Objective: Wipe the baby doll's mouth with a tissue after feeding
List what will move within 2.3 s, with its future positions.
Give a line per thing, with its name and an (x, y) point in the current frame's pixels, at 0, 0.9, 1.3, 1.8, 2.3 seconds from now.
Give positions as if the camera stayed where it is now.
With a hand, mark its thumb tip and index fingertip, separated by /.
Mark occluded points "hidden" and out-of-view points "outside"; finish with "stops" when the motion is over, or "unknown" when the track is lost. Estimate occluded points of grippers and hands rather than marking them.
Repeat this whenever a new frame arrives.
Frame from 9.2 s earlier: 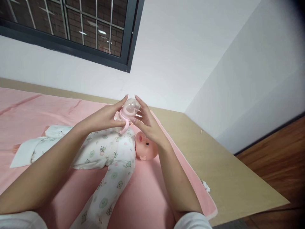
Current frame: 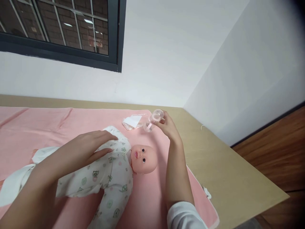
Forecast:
pink baby bottle with handles: (152, 122) (101, 128) (82, 125) (81, 127) (80, 130)
clear bottle cap: (158, 115) (137, 119) (154, 126) (151, 131) (152, 131)
left hand: (113, 146)/(117, 138) (101, 134)/(104, 112) (79, 129)/(83, 118) unknown
right hand: (152, 121)/(155, 113) (126, 127)/(134, 113) (149, 128)/(154, 123) (148, 130)/(156, 126) (151, 128)/(157, 126)

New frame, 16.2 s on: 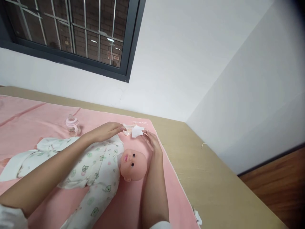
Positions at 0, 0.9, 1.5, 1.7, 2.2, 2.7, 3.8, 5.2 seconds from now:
white tissue: (137, 131) (124, 137) (120, 144) (119, 146) (112, 147) (118, 164) (117, 163) (121, 153)
left hand: (126, 127)/(126, 133) (120, 137)/(122, 121) (117, 148)/(117, 147) (117, 149)/(114, 151) (113, 145)/(114, 144) (118, 158)/(112, 158) (118, 155)/(114, 155) (121, 147)/(126, 150)
right hand: (147, 131)/(143, 131) (128, 132)/(124, 125) (125, 135)/(122, 127) (126, 135)/(123, 126) (133, 133)/(131, 123) (135, 135)/(133, 131) (134, 138)/(133, 137) (134, 138)/(133, 137)

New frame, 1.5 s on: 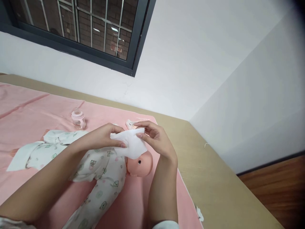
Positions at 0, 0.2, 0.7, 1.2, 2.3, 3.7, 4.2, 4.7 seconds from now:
white tissue: (131, 142) (130, 144) (123, 145) (127, 162) (126, 160) (129, 150) (128, 155) (129, 151)
left hand: (127, 146)/(127, 144) (128, 147)/(124, 148) (125, 143)/(125, 142) (127, 155)/(121, 155) (126, 152)/(122, 152) (128, 144)/(134, 147) (128, 155)/(136, 158) (127, 146)/(132, 149)
right hand: (137, 134)/(133, 124) (138, 133)/(134, 124) (143, 131)/(141, 120) (142, 132)/(140, 128) (140, 135)/(138, 133) stops

